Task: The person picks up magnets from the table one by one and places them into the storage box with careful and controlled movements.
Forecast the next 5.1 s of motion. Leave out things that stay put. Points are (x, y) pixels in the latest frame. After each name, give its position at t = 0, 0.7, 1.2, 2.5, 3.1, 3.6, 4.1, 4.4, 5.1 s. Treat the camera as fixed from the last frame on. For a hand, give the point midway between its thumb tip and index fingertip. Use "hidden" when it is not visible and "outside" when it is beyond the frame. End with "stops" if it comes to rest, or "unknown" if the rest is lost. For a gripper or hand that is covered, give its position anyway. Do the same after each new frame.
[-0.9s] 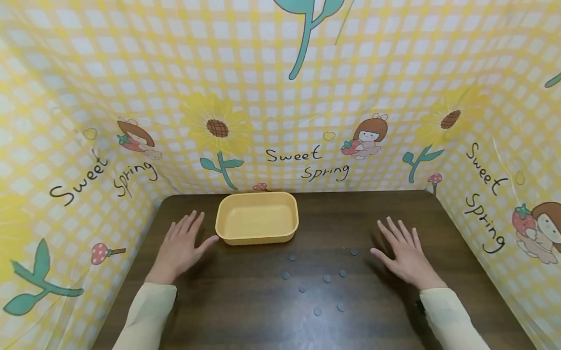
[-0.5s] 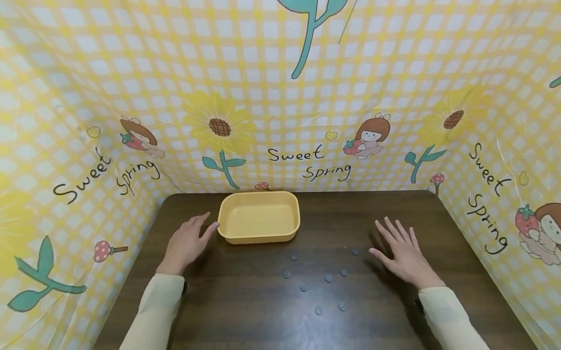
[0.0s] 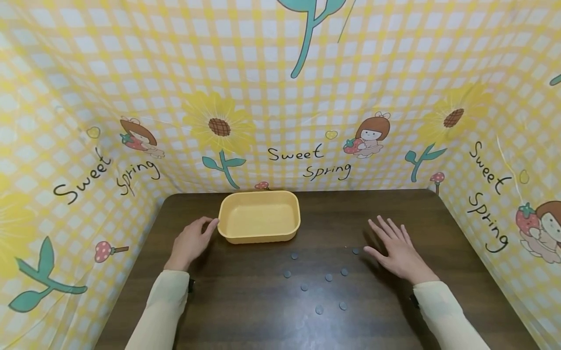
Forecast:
small dark round magnet: (356, 251) (356, 251) (356, 251) (355, 250) (354, 249) (340, 240) (326, 230) (316, 225) (293, 217)
right hand: (356, 234) (349, 239) (345, 247) (346, 249) (346, 248) (332, 239) (319, 228) (309, 222) (286, 215)

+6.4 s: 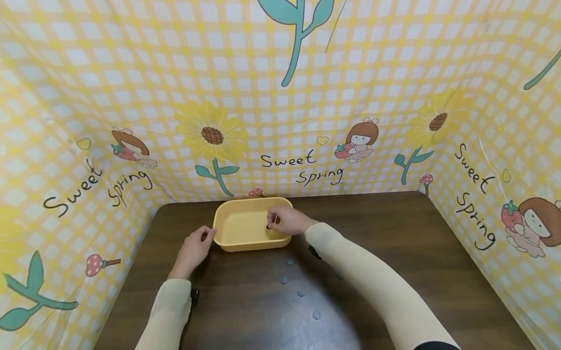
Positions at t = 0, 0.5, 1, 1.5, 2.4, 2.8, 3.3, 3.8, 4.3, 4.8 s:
right hand: (261, 225) (260, 227) (262, 228) (263, 226) (263, 227) (261, 226) (261, 221) (274, 216) (295, 229) (316, 246)

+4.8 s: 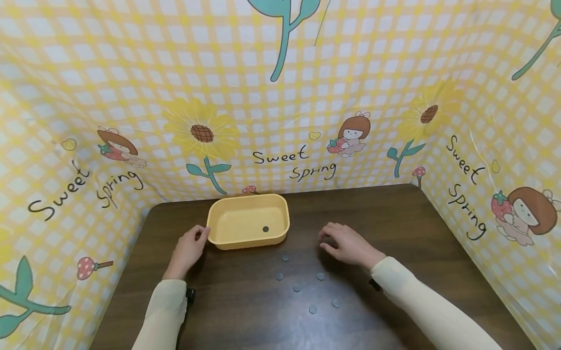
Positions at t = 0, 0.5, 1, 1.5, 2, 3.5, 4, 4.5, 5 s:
small dark round magnet: (335, 270) (335, 270) (335, 270) (335, 270) (336, 270) (335, 271) (335, 271) (326, 266) (318, 258)
right hand: (310, 242) (319, 258) (323, 267) (325, 269) (325, 269) (326, 268) (326, 269) (318, 264) (310, 257)

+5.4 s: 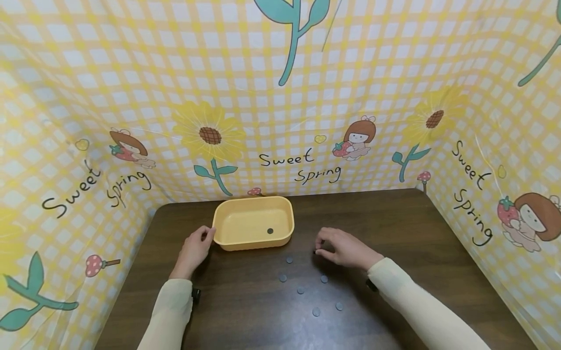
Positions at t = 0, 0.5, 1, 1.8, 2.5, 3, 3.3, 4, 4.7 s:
small dark round magnet: (315, 252) (305, 243) (295, 234) (280, 224) (273, 222) stops
right hand: (307, 250) (299, 241) (287, 232) (273, 222) (266, 220) (263, 220) stops

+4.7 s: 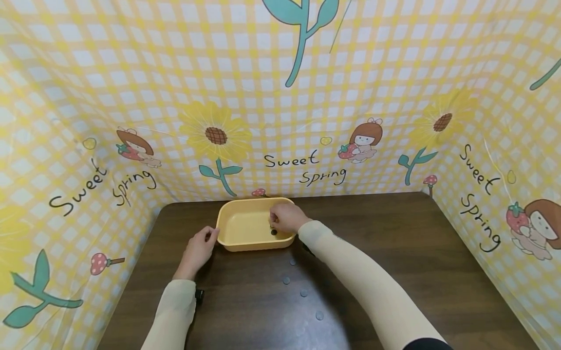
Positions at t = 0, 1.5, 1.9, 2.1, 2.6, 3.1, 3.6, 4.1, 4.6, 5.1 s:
right hand: (264, 222) (269, 213) (278, 216) (284, 220) (299, 238) (308, 249) (313, 265) (317, 274) (318, 279) (318, 280)

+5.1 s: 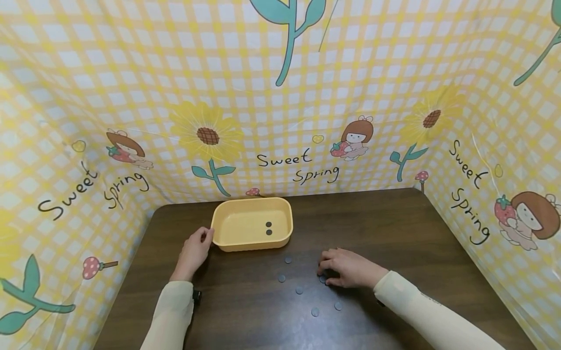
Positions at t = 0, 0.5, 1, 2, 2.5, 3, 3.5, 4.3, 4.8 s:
small dark round magnet: (323, 279) (323, 279) (322, 278) (323, 279) (324, 280) (319, 275) (312, 266) (296, 245) (288, 232)
right hand: (313, 278) (312, 277) (312, 277) (313, 277) (315, 277) (311, 271) (303, 262) (290, 243) (281, 230)

